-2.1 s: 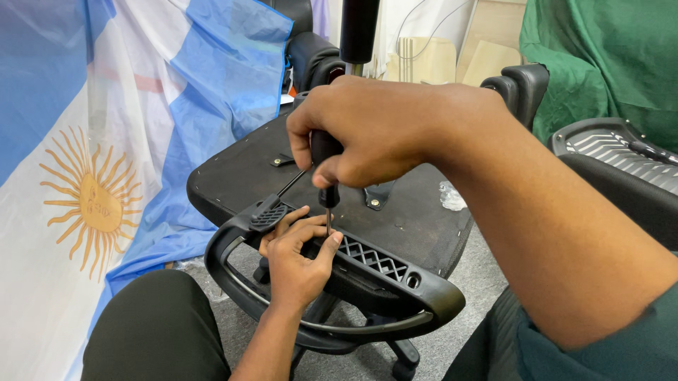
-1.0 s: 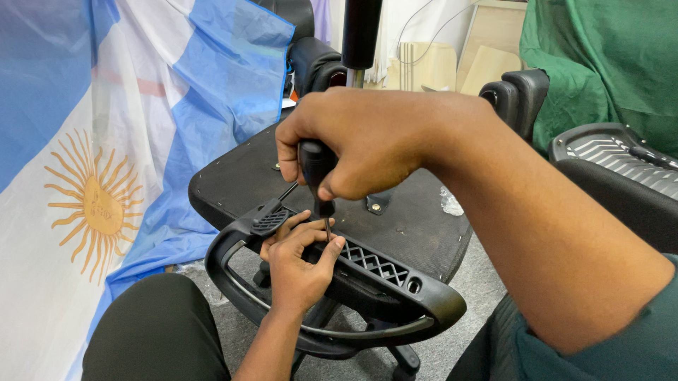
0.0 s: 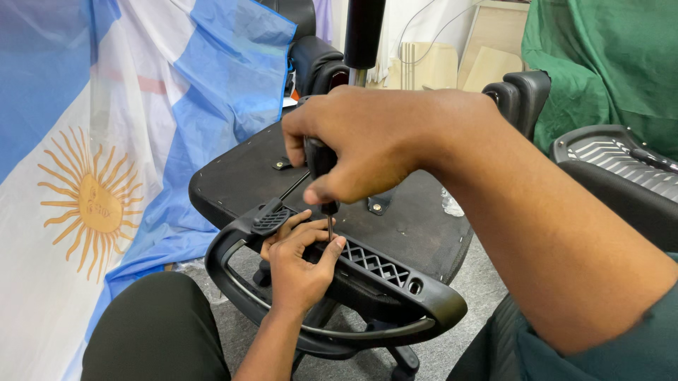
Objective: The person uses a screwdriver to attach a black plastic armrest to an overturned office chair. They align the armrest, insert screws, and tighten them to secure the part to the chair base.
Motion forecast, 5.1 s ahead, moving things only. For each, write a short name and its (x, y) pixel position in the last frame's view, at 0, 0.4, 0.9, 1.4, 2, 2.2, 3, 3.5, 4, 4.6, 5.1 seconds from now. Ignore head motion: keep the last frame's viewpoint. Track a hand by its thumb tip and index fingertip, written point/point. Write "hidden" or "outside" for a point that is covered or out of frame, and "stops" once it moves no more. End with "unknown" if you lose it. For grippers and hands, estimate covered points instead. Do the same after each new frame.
black-handled screwdriver: (324, 184) (331, 183) (326, 186) (328, 184) (337, 180) (332, 180) stops
right hand: (321, 196)/(310, 162) (323, 179)/(315, 153) (329, 191)/(307, 165) (325, 191)/(317, 163) (340, 180)/(327, 156) (339, 189)/(321, 163) (325, 190)/(308, 163) (321, 192)/(309, 156) (333, 189)/(307, 163) (327, 188)/(308, 166) (324, 184)/(312, 153)

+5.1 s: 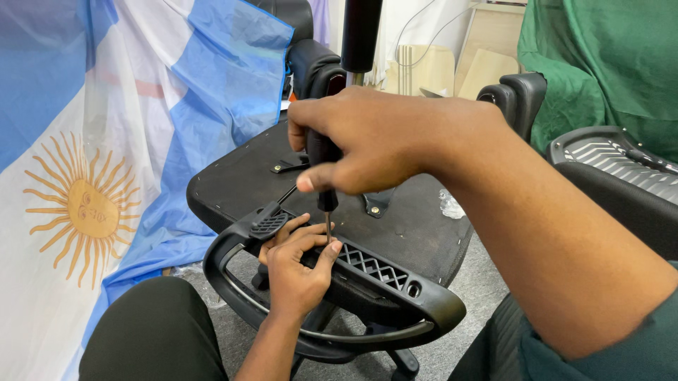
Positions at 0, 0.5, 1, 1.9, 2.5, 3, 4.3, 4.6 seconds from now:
right hand: (320, 187)/(308, 156) (324, 195)/(310, 172) (336, 184)/(320, 162) (324, 194)/(301, 166) (323, 196)/(303, 169) (311, 188)/(313, 164) (326, 190)/(321, 168) (329, 190)/(321, 168)

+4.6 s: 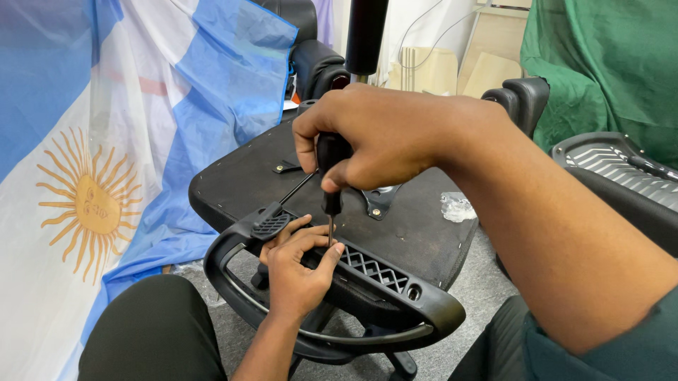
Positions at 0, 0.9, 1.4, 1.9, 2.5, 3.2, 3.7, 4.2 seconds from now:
black-handled screwdriver: (333, 184) (332, 185) (332, 185) (336, 185) (321, 182) (315, 190) (333, 184) (326, 191)
right hand: (332, 191)/(325, 169) (328, 188)/(320, 163) (332, 190)/(316, 170) (325, 186)/(323, 167) (315, 191)/(318, 158) (299, 190)/(274, 151) (312, 164)/(309, 117) (314, 171)/(302, 129)

